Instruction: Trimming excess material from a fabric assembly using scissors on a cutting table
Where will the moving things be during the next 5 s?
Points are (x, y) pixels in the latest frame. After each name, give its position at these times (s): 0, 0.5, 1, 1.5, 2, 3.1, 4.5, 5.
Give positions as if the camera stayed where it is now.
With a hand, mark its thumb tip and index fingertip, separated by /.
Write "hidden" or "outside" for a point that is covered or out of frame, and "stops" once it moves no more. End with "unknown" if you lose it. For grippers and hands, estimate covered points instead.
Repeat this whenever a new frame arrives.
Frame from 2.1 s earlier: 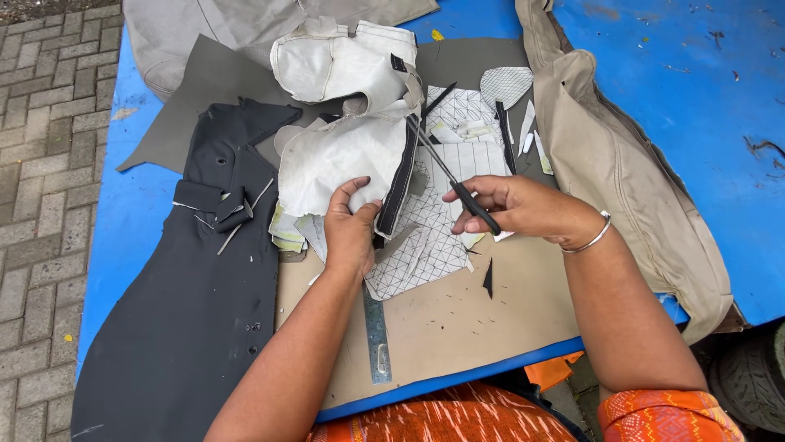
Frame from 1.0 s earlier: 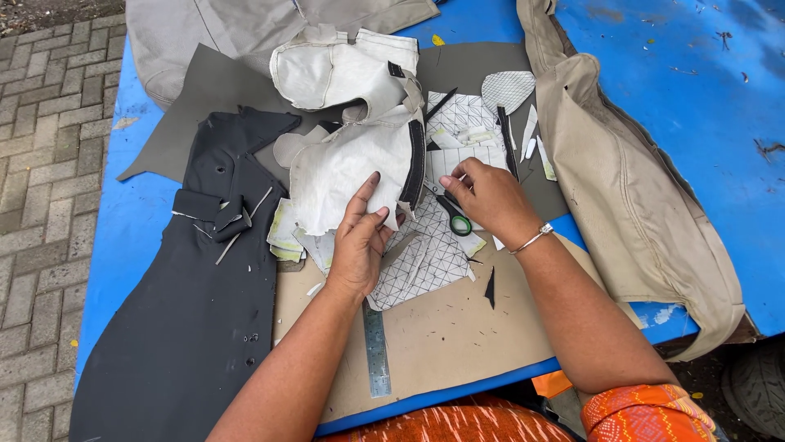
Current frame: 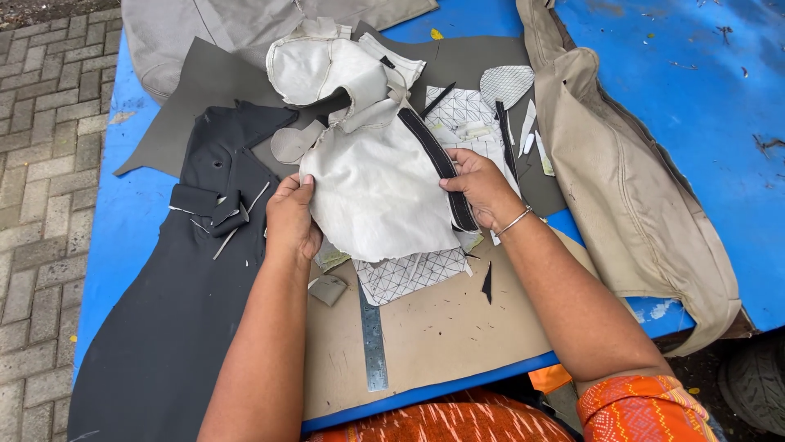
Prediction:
white fabric assembly with black strip: (372, 147) (360, 159) (359, 161) (368, 174) (349, 160) (355, 163) (374, 175) (362, 169)
black and green scissors: hidden hidden hidden hidden (447, 200) (448, 188) (455, 140) (449, 142)
left hand: (311, 179)/(315, 175) (339, 182)/(334, 177) (335, 198)/(322, 176) (371, 201)/(312, 146) (341, 182)/(272, 143) (352, 205)/(330, 171) (368, 216)/(362, 187) (339, 184)/(335, 174)
right hand: (440, 186)/(434, 153) (436, 184)/(427, 164) (420, 176)/(414, 168) (411, 174)/(407, 156) (465, 219)/(463, 189) (464, 205)/(463, 186) (429, 165)/(450, 134) (417, 176)/(433, 147)

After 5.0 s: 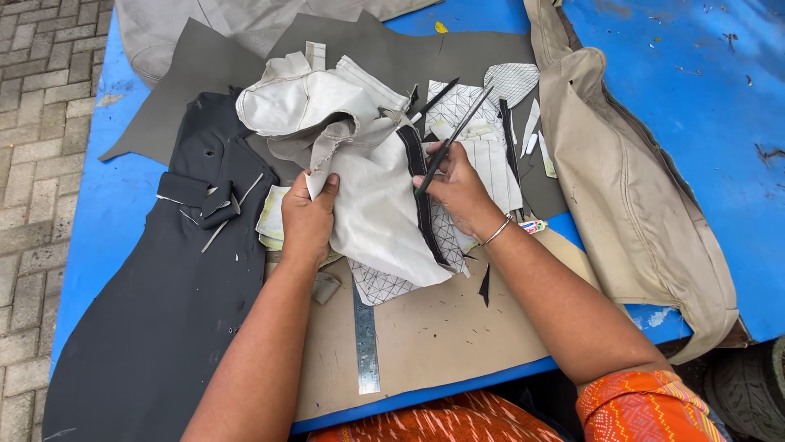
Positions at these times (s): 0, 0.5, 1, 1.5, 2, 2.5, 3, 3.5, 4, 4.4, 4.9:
white fabric assembly with black strip: (359, 166) (342, 145) (321, 137) (334, 146) (322, 141) (322, 149) (323, 154) (327, 157) (326, 157) (327, 159) (331, 153)
black and green scissors: (450, 141) (446, 133) (458, 192) (422, 195) (415, 183) (400, 213) (400, 212) (398, 211) (401, 208) (401, 208) (423, 191)
left hand: (335, 180)/(332, 170) (345, 184)/(314, 152) (304, 163)/(266, 141) (328, 179)/(292, 148) (300, 216)/(342, 174) (371, 177)/(357, 189) (384, 202)/(368, 196) (390, 216)/(375, 201) (397, 220)/(384, 206) (394, 227)/(385, 214) (391, 234)/(394, 198)
right hand: (416, 175)/(434, 146) (428, 163)/(440, 143) (476, 211)/(459, 216) (422, 204)/(421, 213) (413, 207)/(409, 208) (396, 238)/(395, 233) (402, 230)/(395, 235) (401, 233)/(396, 236) (403, 231)/(397, 227) (405, 227)/(398, 229) (423, 212)/(417, 207)

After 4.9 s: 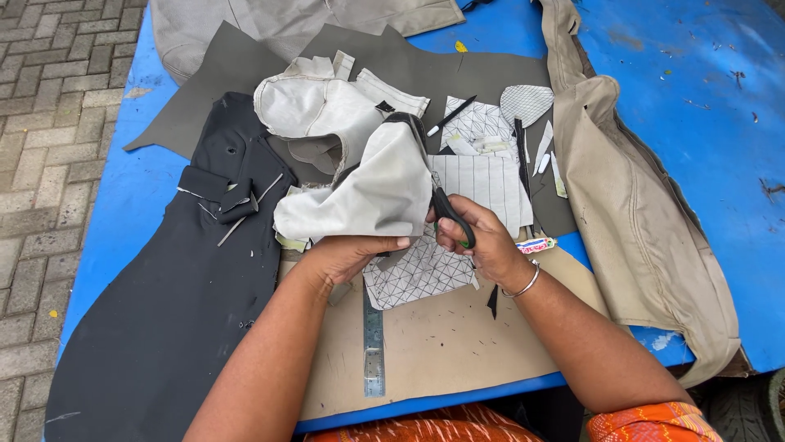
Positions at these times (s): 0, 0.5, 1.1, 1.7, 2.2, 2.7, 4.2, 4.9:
black and green scissors: (439, 199) (443, 201) (422, 212) (421, 208) (421, 209) (417, 210) stops
left hand: (407, 238)/(409, 204) (323, 186)/(319, 153) (355, 178)/(321, 155) (356, 177)/(319, 153) (354, 177)/(317, 154) (352, 181)/(312, 157) (358, 184)/(320, 156) (392, 223)/(392, 198)
right hand: (438, 219)/(432, 214) (447, 236)/(449, 219) (429, 233)/(424, 236) (422, 231)/(417, 231) (422, 232)/(417, 231) (422, 233)/(415, 235) (429, 229)/(409, 238) (421, 233)/(420, 244)

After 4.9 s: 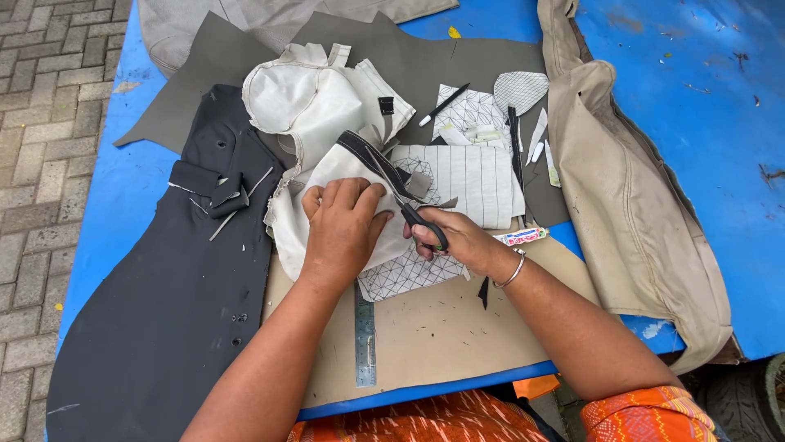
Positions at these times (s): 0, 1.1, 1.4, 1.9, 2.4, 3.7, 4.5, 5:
white fabric assembly with black strip: (334, 153) (338, 155) (338, 154) (338, 156) (341, 158) (353, 166) (357, 169) (350, 161)
black and green scissors: (407, 210) (406, 214) (406, 215) (413, 214) (484, 160) (425, 170) (444, 167) (438, 175)
left hand: (383, 216)/(381, 192) (390, 205)/(390, 209) (395, 214)/(394, 216) (395, 213)/(393, 216) (391, 213)/(392, 211) (419, 240)/(419, 234) (419, 251)/(410, 204) (407, 238)/(378, 187)
right hand: (411, 227)/(410, 238) (408, 233)/(408, 238) (409, 238)/(410, 241) (420, 238)/(420, 242) (466, 204)/(464, 173) (433, 208)/(440, 168) (423, 208)/(429, 174) (421, 213)/(424, 176)

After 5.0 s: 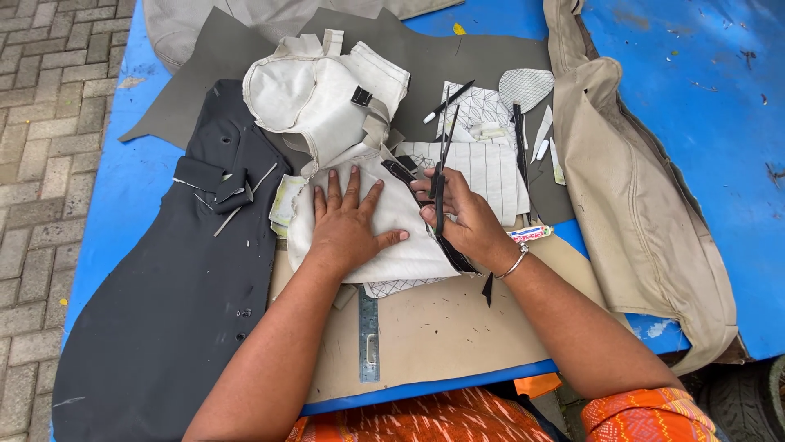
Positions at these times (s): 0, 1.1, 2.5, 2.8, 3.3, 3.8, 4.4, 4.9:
white fabric assembly with black strip: (352, 157) (335, 154) stops
black and green scissors: (440, 172) (434, 213) (439, 212) (426, 203) (425, 205) (424, 203) (417, 200) (418, 207)
left hand: (408, 235)/(380, 184) (420, 255)/(390, 211) (391, 200)/(392, 196) (407, 210)/(407, 203) (405, 208)/(406, 205) (407, 209)/(406, 210) (408, 212)/(406, 215) (408, 215)/(405, 218)
right hand: (423, 210)/(426, 172) (439, 230)/(439, 236) (447, 212)/(444, 231) (420, 204)/(425, 226) (418, 216)/(424, 228) (414, 212)/(419, 225) (413, 218)/(417, 224) (413, 220)/(419, 227)

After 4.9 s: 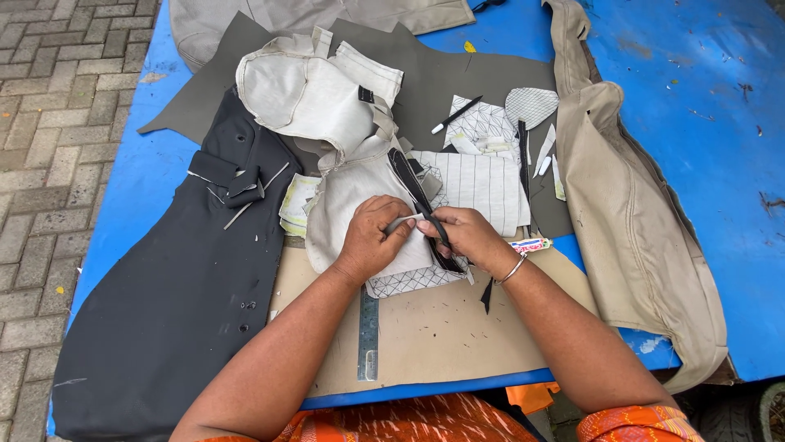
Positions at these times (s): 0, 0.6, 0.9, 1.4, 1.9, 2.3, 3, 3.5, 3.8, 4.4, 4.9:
white fabric assembly with black strip: (350, 153) (351, 158) (355, 155) (361, 160) (365, 166) (367, 166) (357, 170) (349, 168) (361, 158) (348, 169) (335, 170)
black and green scissors: (424, 211) (426, 210) (429, 209) (432, 207) (433, 210) (431, 211) (435, 214) (433, 214) (440, 209) (426, 206) (411, 226)
left hand: (414, 218)/(412, 221) (417, 224)/(412, 224) (418, 228)/(412, 228) (419, 238)/(415, 236) (423, 256)/(418, 248) (420, 258)/(418, 250) (398, 237)/(398, 197) (372, 253)/(397, 203) (408, 230)/(426, 211) (399, 195)/(418, 216) (358, 185)/(369, 180)
right hand: (418, 223)/(424, 230) (418, 214)/(423, 225) (421, 215)/(426, 223) (419, 210)/(425, 223) (423, 215)/(431, 227) (425, 219)/(431, 228) (429, 224)/(427, 229) (432, 232)/(427, 228) (434, 213)/(431, 215) (434, 212)/(433, 227) (421, 235)/(413, 247)

